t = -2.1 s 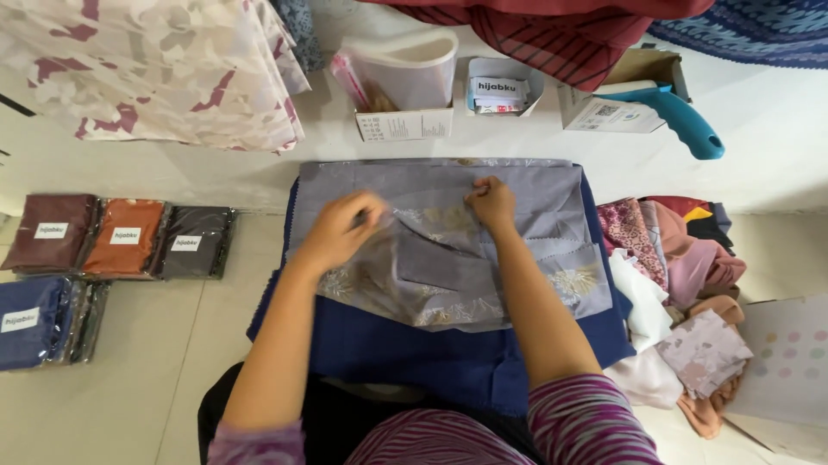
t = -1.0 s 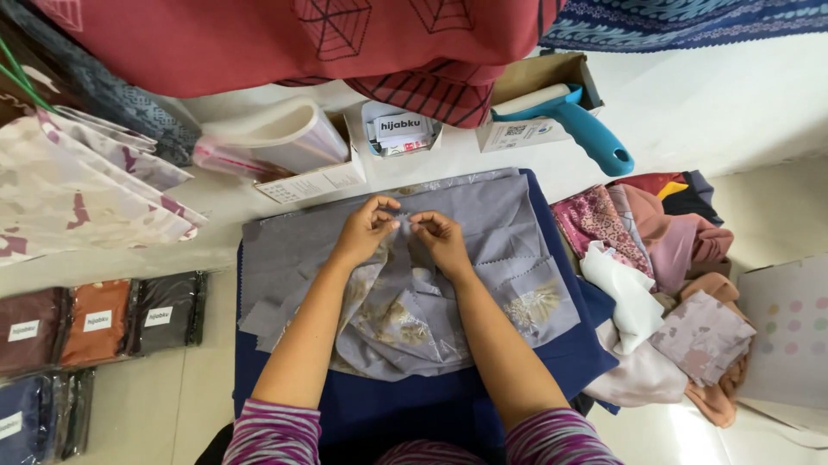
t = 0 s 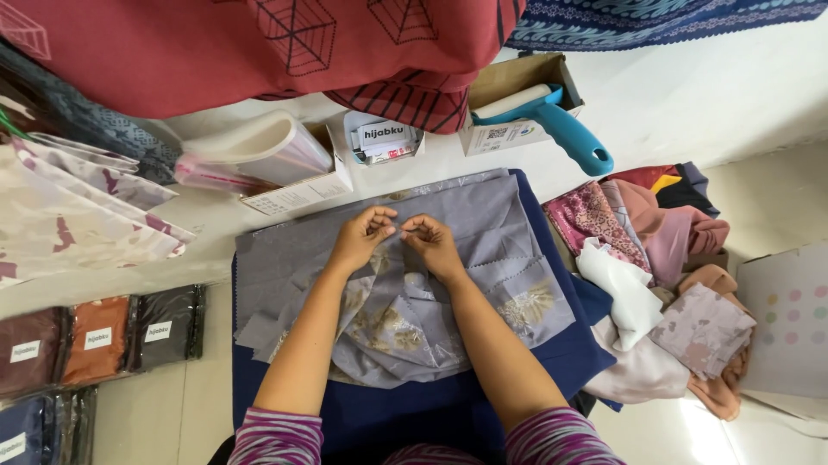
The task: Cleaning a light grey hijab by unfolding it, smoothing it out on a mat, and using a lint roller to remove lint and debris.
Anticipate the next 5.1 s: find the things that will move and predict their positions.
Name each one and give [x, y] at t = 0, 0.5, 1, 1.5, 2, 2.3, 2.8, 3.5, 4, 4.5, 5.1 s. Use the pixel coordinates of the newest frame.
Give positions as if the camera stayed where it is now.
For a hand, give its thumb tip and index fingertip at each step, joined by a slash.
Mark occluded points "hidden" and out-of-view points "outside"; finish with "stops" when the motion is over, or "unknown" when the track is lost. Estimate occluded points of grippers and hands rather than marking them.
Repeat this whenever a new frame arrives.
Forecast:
light grey floral hijab: [401, 284] [388, 294] [381, 307] [382, 304] [382, 322] [375, 333] [352, 405] [388, 448] [398, 399] [418, 391] [413, 360]
left hand: [394, 229]/[394, 216] [308, 252]/[313, 252] [204, 287]/[208, 289] [202, 294]/[205, 296] [147, 289]/[144, 284] [103, 292]/[97, 285] outside outside outside outside outside
right hand: [401, 236]/[403, 227] [443, 277]/[445, 268] [536, 308]/[513, 281] [513, 288]/[488, 278] [641, 272]/[629, 277] [615, 281]/[615, 273] outside outside [703, 456]/[691, 454] [651, 462]/[638, 457] [618, 405]/[617, 402]

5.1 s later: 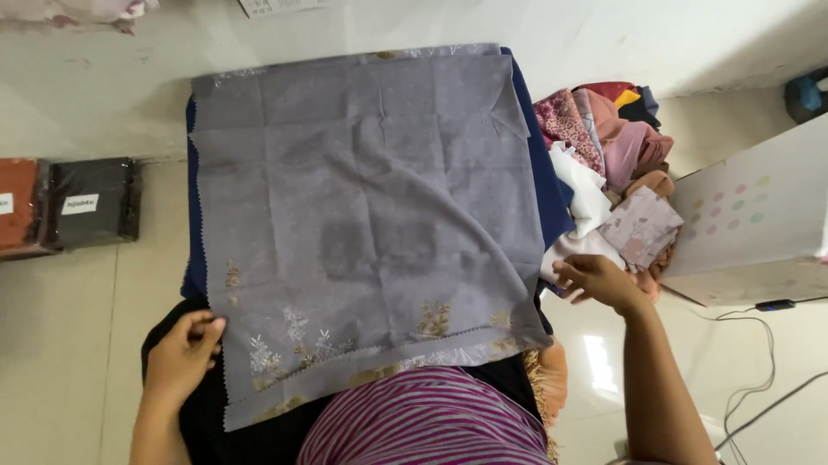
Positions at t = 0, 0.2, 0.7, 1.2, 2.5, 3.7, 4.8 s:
light grey floral hijab: [369, 226] [376, 227] [371, 229] [369, 234] [378, 221] [371, 204] [371, 204]
left hand: [224, 329]/[218, 327] [239, 319]/[231, 329] [223, 329]/[220, 329] [218, 332]/[220, 332] [220, 320]/[220, 319] [267, 205]/[243, 180] [258, 160]/[235, 138]
right hand: [554, 272]/[551, 278] [536, 275]/[542, 279] [527, 280]/[531, 281] [521, 286]/[527, 288] [545, 279]/[548, 273] [481, 179]/[487, 149] outside

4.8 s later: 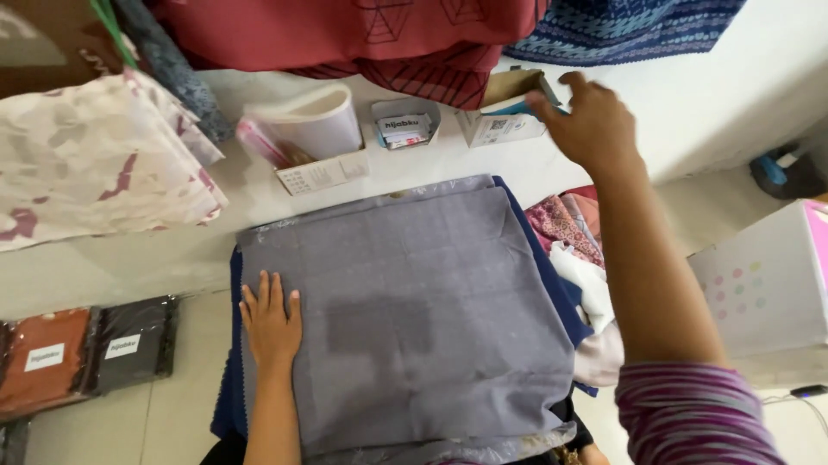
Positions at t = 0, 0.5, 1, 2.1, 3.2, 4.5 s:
teal-handled lint roller: [533, 107] [540, 128] [299, 293] [355, 272] [440, 227] [530, 271]
left hand: [297, 295]/[274, 277] [269, 343]/[249, 322] [269, 349]/[244, 328] [291, 284]/[279, 265] [291, 287]/[276, 267] [278, 350]/[265, 325]
right hand: [537, 96]/[568, 84] [542, 159]/[544, 154] [297, 278]/[321, 281] [365, 252]/[381, 261] [452, 213]/[460, 217] [534, 263]/[554, 268]

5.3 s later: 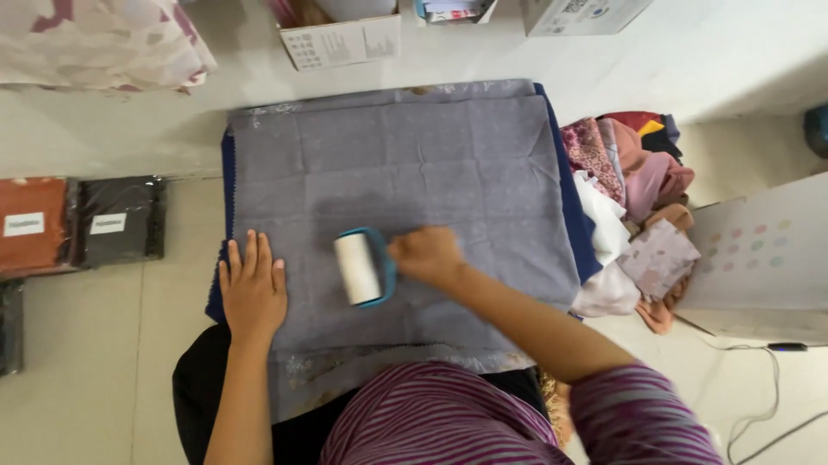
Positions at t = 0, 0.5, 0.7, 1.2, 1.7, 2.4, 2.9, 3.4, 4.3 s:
teal-handled lint roller: [383, 262] [590, 253] [475, 244] [597, 278] [580, 249] [589, 265] [580, 217] [600, 311] [619, 14]
left hand: [280, 263]/[264, 236] [286, 265]/[269, 239] [288, 269]/[270, 243] [290, 273]/[269, 248] [342, 244]/[320, 213] [346, 242]/[321, 208] [345, 243]/[320, 211] [347, 243]/[322, 211] [339, 243]/[312, 210]
right hand: [399, 252]/[414, 256] [614, 246]/[629, 259] [501, 235]/[516, 246] [621, 272]/[626, 300] [581, 274]/[592, 246] [592, 290]/[600, 265] [587, 240]/[592, 217] [613, 334]/[615, 306] [637, 14]/outside

